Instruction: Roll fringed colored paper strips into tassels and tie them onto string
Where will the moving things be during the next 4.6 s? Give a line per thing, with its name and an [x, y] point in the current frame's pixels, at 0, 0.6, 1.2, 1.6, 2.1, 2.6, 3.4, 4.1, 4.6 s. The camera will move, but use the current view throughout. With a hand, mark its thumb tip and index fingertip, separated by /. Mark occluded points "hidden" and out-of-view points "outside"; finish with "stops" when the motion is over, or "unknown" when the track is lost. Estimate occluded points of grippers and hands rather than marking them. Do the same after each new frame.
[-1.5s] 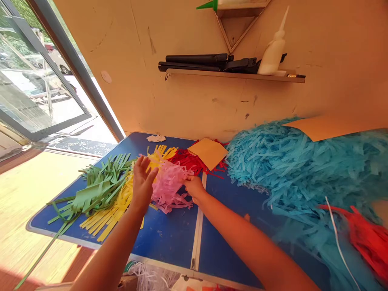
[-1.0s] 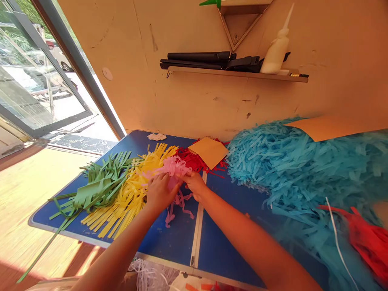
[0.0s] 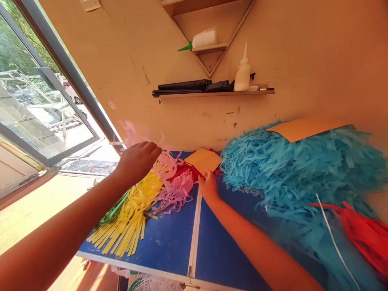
pink fringed paper strip: [141, 139] [214, 226] [248, 239] [239, 238] [234, 235] [234, 238] [244, 238] [235, 232] [235, 232]
left hand: [153, 153]/[158, 153] [196, 234]/[205, 230] [239, 255]/[247, 253] [198, 243]/[209, 232] [226, 244]/[230, 249] [222, 230]/[220, 235] [229, 236]/[230, 237] [228, 234]/[231, 236] [224, 230]/[222, 237]
right hand: [197, 177]/[197, 173] [192, 223]/[191, 216] [274, 278]/[269, 250] [256, 257]/[239, 248] [251, 246]/[245, 249] [247, 234]/[248, 240] [261, 231]/[257, 223] [244, 245]/[241, 238] [247, 232]/[250, 241]

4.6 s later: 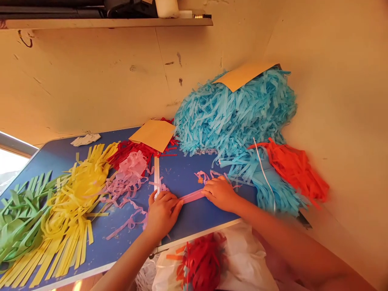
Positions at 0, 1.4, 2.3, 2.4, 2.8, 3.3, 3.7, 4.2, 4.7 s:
left hand: [180, 200]/[182, 205] [185, 202]/[187, 202] [176, 201]/[177, 206] [177, 201]/[177, 206] [178, 201]/[186, 199] [186, 199]/[186, 200] [179, 203]/[183, 203] [179, 204]/[179, 208] [182, 203]/[189, 200]
right hand: [203, 191]/[206, 197] [198, 193]/[200, 197] [203, 190]/[206, 194] [204, 190]/[207, 194] [204, 190]/[204, 190] [191, 194]/[195, 195] [198, 192]/[198, 196] [201, 194]/[202, 196] [202, 192]/[203, 192]

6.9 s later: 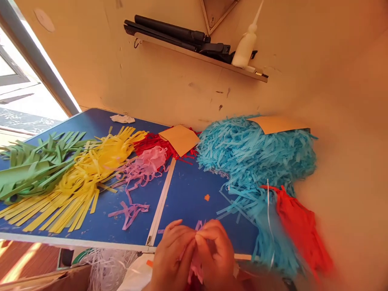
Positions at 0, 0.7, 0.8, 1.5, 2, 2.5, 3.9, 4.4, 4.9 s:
pink fringed paper strip: [196, 259] [186, 267] [186, 271] [198, 277] [194, 283] [200, 282] [217, 290] [221, 277] [213, 269]
left hand: [192, 242]/[200, 240] [188, 233]/[187, 244] [191, 232]/[193, 238] [199, 242]/[202, 245] [200, 245]/[202, 256] [200, 249]/[202, 258] [215, 265]/[224, 272] [220, 264]/[219, 271] [217, 248]/[212, 253]
right hand: [204, 230]/[200, 237] [214, 183]/[211, 183] [210, 199]/[207, 199] [208, 241]/[203, 243] [207, 247]/[203, 250] [210, 249]/[206, 248] [223, 265]/[223, 270] [242, 245]/[239, 240] [281, 183]/[276, 185]

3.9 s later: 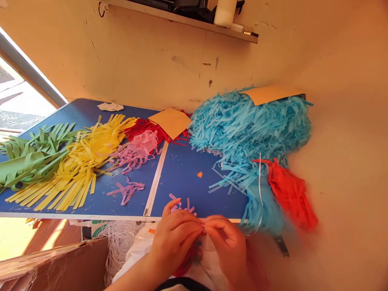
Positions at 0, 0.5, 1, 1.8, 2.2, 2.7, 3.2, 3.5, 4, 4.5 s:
pink fringed paper strip: [193, 242] [195, 234] [190, 230] [186, 250] [184, 247] [167, 243] [189, 237] stops
yellow fringed paper strip: [88, 156] [88, 156] [88, 156] [88, 156] [88, 156] [88, 156] [88, 156] [94, 150] [97, 147] [99, 146]
white string: [260, 192] [260, 192] [258, 192] [245, 226] [244, 226] [252, 232] [266, 191] stops
left hand: [195, 225]/[202, 230] [202, 225]/[201, 231] [199, 213]/[197, 219] [193, 219]/[190, 217] [193, 223]/[185, 220] [201, 254]/[193, 265] [97, 150]/[101, 151] [98, 164]/[92, 155] [89, 159]/[83, 151] [101, 149]/[102, 153]
right hand: [206, 226]/[204, 229] [224, 209]/[222, 206] [269, 155]/[264, 158] [199, 222]/[200, 237] [193, 224]/[191, 221] unknown

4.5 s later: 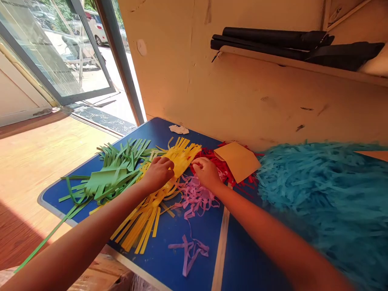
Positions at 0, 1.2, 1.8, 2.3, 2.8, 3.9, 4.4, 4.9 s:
yellow fringed paper strip: [170, 168] [179, 156] outside outside [300, 288] [296, 280] [296, 271] [293, 268]
left hand: [173, 174]/[172, 178] [182, 109]/[179, 115] outside/[309, 281] outside [271, 290]/[275, 286] [270, 265]/[263, 266] [276, 251]/[265, 249] [270, 246]/[260, 245]
right hand: [195, 164]/[191, 165] [166, 195]/[166, 182] [282, 241]/[263, 241] outside outside/[307, 289] [304, 278]/[298, 280] [300, 264]/[299, 275] [299, 262]/[300, 272]

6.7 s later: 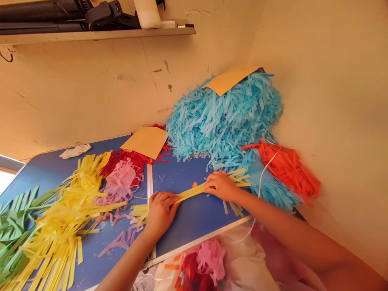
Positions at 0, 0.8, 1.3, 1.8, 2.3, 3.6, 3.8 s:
left hand: [179, 199]/[181, 199] [179, 193]/[180, 191] [185, 201]/[187, 196] [177, 197]/[182, 197] [175, 194]/[174, 198] stops
right hand: [204, 190]/[205, 190] [203, 183]/[205, 180] [193, 190]/[196, 192] [201, 185]/[203, 187] [201, 184]/[205, 186] [200, 185]/[201, 186] [200, 183]/[202, 185]

